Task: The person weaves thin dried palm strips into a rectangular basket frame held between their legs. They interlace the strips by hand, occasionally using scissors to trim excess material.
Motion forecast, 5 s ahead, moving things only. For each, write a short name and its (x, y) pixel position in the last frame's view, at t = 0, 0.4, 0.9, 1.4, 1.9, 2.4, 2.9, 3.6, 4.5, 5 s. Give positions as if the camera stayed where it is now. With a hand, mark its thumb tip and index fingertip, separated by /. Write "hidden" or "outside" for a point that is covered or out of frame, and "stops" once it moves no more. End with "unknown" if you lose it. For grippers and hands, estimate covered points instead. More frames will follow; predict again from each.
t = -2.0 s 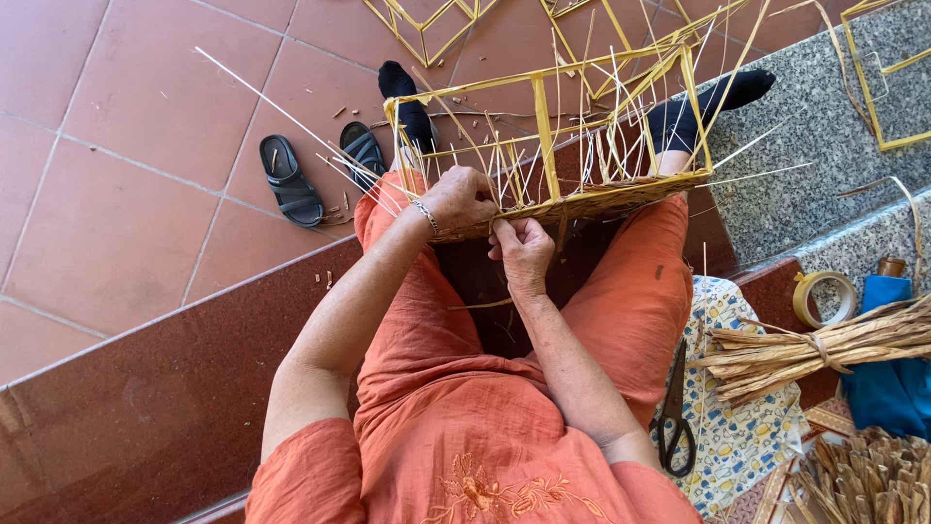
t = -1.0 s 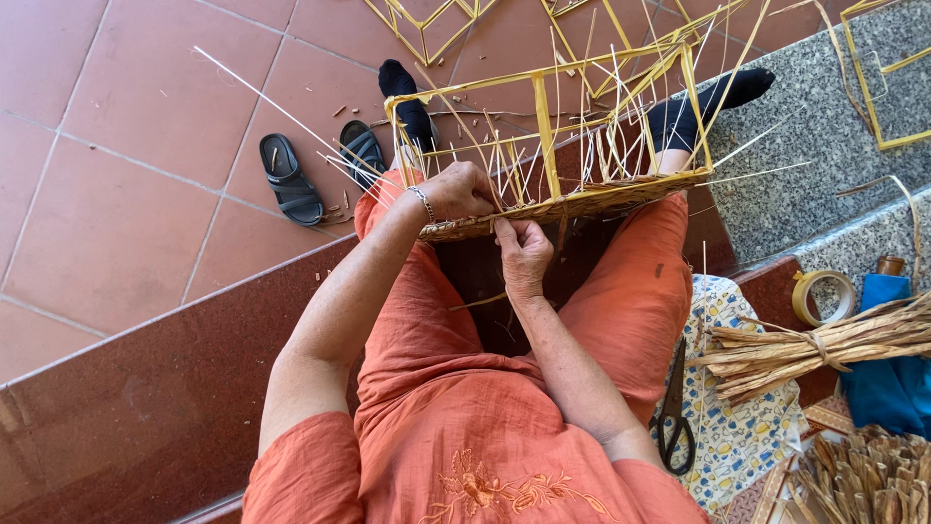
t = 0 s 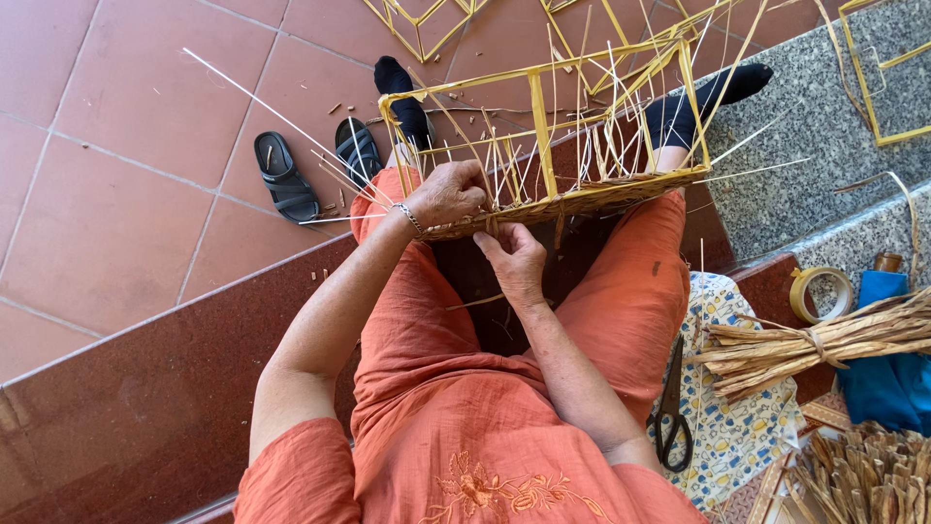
dried palm strip: (486, 301) (487, 304) (499, 310) (529, 318) (474, 273) (685, 278) (506, 286) (466, 279) (451, 251) (451, 243)
left hand: (477, 192)/(480, 189) (476, 207)/(486, 205) (489, 219)/(496, 179) (492, 212)/(497, 196) (492, 213)/(491, 197) (498, 213)/(503, 206) (493, 209)/(466, 158) (495, 217)/(489, 208) (502, 200)/(502, 193) (504, 211)/(502, 203)
right hand: (481, 234)/(489, 230) (500, 223)/(499, 231) (505, 238)/(498, 232) (527, 257)/(520, 250) (468, 298)/(456, 290) (662, 280)/(639, 263) (510, 246)/(511, 268) (511, 225)/(516, 220) (504, 219)/(516, 224) (503, 221)/(516, 224)

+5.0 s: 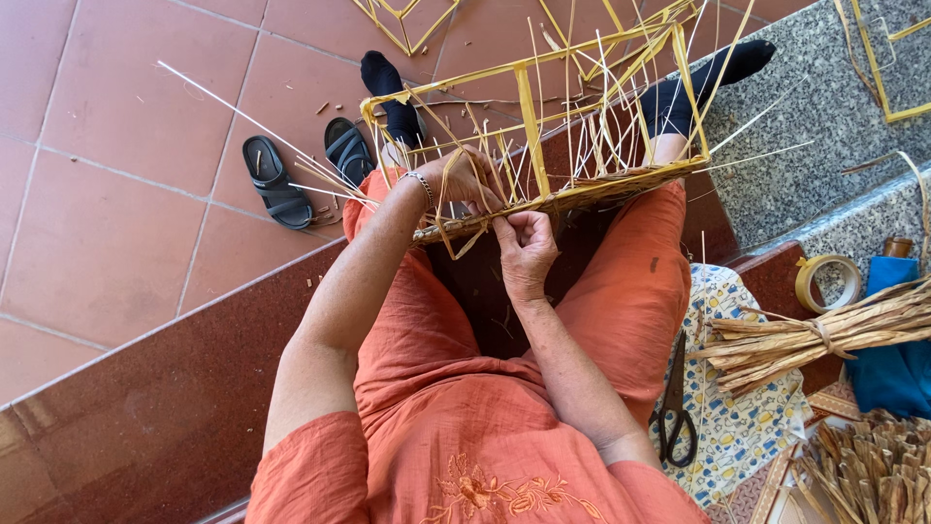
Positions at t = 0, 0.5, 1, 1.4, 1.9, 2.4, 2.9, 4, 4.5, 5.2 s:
dried palm strip: (447, 243) (458, 233) (442, 243) (503, 234) (517, 257) (513, 227) (529, 230) (496, 300) (567, 332) (469, 230)
left hand: (499, 208)/(497, 200) (496, 208)/(492, 197) (491, 221)/(501, 205) (493, 218)/(504, 207) (486, 217)/(498, 208) (485, 216)/(500, 208) (483, 220)/(499, 211) (465, 184)/(487, 170) (501, 208)/(478, 175) (494, 201)/(495, 192)
right hand: (498, 218)/(512, 220) (498, 217)/(510, 215) (506, 230)/(512, 232) (523, 277)/(522, 271) (537, 297)/(534, 283) (514, 223)/(522, 228) (534, 215)/(543, 216) (502, 354)/(488, 337) (613, 302)/(603, 299) (511, 227)/(516, 227)

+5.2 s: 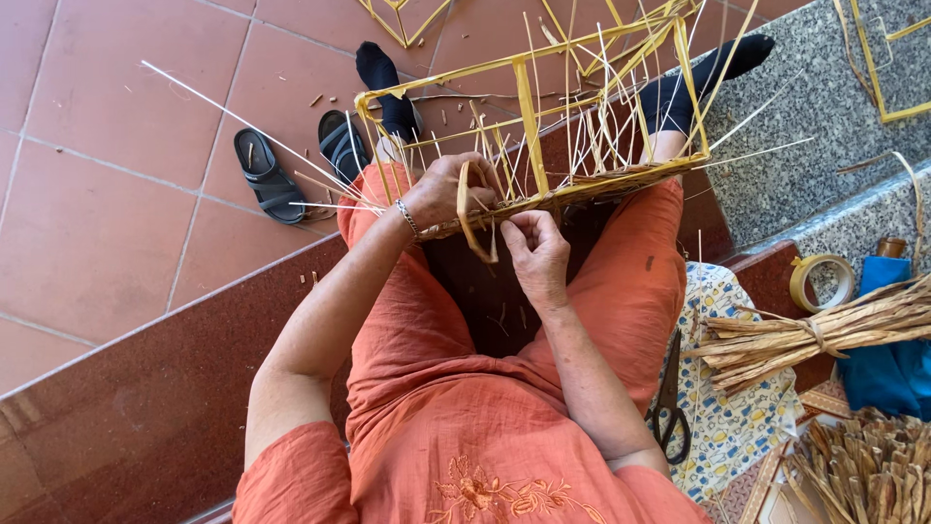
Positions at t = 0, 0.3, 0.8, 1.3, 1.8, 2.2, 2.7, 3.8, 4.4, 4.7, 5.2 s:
dried palm strip: (465, 226) (478, 218) (519, 190) (469, 223) (506, 248) (512, 255) (517, 273) (591, 281) (515, 249) (484, 238) (473, 237)
left hand: (491, 196)/(492, 188) (491, 210)/(491, 197) (494, 208)/(491, 194) (495, 199)/(497, 198) (479, 211)/(501, 207) (494, 219)/(498, 207) (492, 228)/(496, 203) (464, 178)/(488, 172) (500, 201)/(505, 191) (497, 195)/(495, 187) (499, 206)/(497, 195)
right hand: (507, 223)/(513, 223) (501, 215)/(513, 221) (499, 212)/(512, 216) (496, 240)/(503, 236) (528, 302)/(526, 299) (521, 295)/(528, 281) (510, 235)/(514, 241) (651, 279)/(618, 283) (525, 218)/(510, 252) (518, 222)/(520, 214) (505, 215)/(515, 215)

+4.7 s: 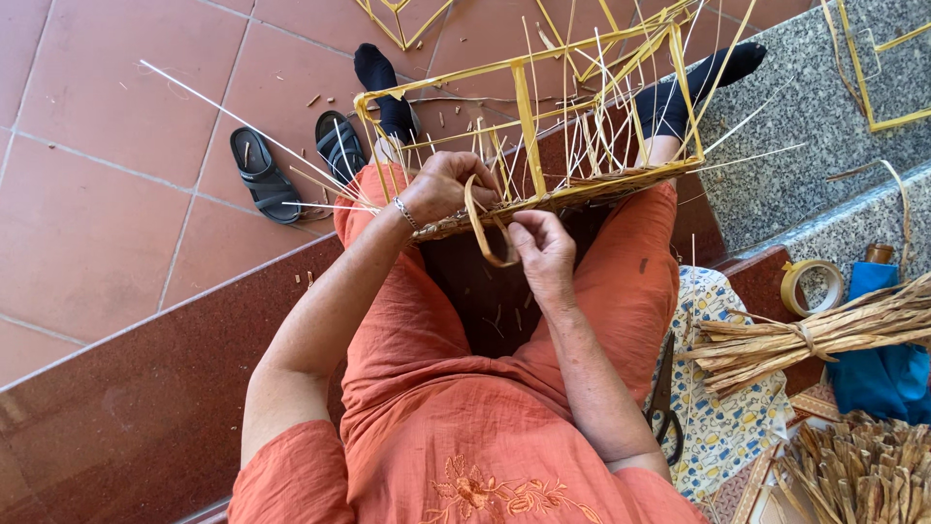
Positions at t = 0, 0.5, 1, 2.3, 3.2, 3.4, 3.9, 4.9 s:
dried palm strip: (480, 240) (468, 239) (469, 231) (511, 237) (521, 249) (549, 265) (584, 275) (479, 210)
left hand: (493, 197)/(492, 190) (495, 209)/(493, 198) (492, 207)/(500, 195) (490, 206)/(501, 195) (499, 219)/(492, 208) (499, 217)/(496, 208) (487, 184)/(494, 171) (505, 193)/(504, 189)
right hand: (514, 225)/(516, 217) (501, 218)/(511, 218) (499, 221)/(510, 218) (528, 274)/(532, 247) (534, 267)/(538, 268) (572, 282)/(572, 273) (624, 266)/(598, 279) (524, 216)/(535, 216)

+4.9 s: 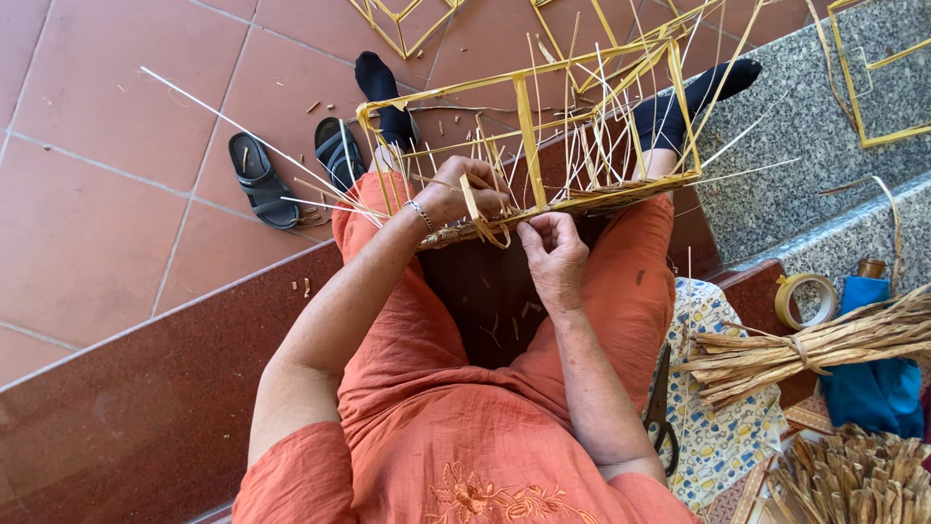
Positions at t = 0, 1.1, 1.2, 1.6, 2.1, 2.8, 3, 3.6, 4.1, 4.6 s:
dried palm strip: (477, 218) (485, 216) (481, 213) (582, 270) (588, 273) (540, 277) (597, 315) (530, 252) (490, 195) (491, 191)
left hand: (503, 202)/(502, 198) (508, 217)/(507, 211) (510, 201)/(512, 199) (492, 219)/(503, 217) (504, 226)/(511, 214) (487, 206)/(504, 171) (463, 186)/(485, 136) (514, 211)/(522, 186) (510, 197)/(508, 193) (509, 210)/(510, 197)
right hand: (522, 225)/(533, 225) (517, 230)/(523, 228) (523, 237)/(525, 241) (653, 326)/(661, 330) (557, 254)/(566, 236) (550, 306)/(555, 282) (579, 317)/(579, 291) (535, 232)/(534, 261) (526, 227)/(532, 224) (516, 218)/(531, 225)

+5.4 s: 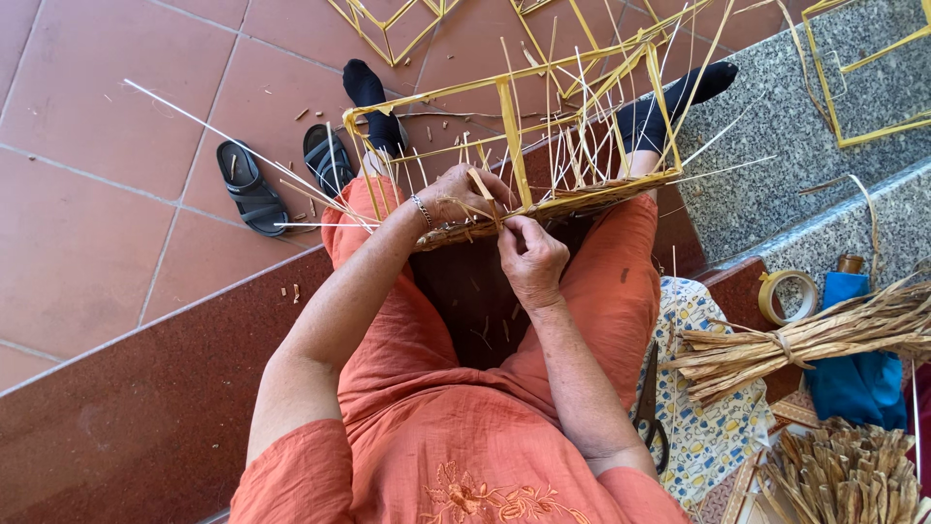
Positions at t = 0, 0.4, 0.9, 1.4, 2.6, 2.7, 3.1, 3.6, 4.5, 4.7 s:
dried palm strip: (484, 192) (516, 267) (500, 238) (512, 256) (518, 257) (509, 223) (500, 194) (509, 188) (554, 260) (568, 275)
left hand: (502, 213)/(509, 201) (495, 209)/(503, 207) (461, 232)/(498, 197) (501, 227)/(501, 220) (504, 211)/(509, 202) (499, 198)/(506, 191) (501, 214)/(504, 201) (504, 214)/(505, 206) (497, 212)/(505, 207) (496, 210)/(509, 209)
right hand: (505, 224)/(509, 223) (535, 322)/(536, 317) (499, 254)/(500, 245) (519, 265)/(522, 262) (534, 221)/(517, 245) (546, 211)/(525, 224) (507, 228)/(517, 230) (504, 223)/(517, 222) (603, 304)/(606, 305) (629, 338)/(631, 334)

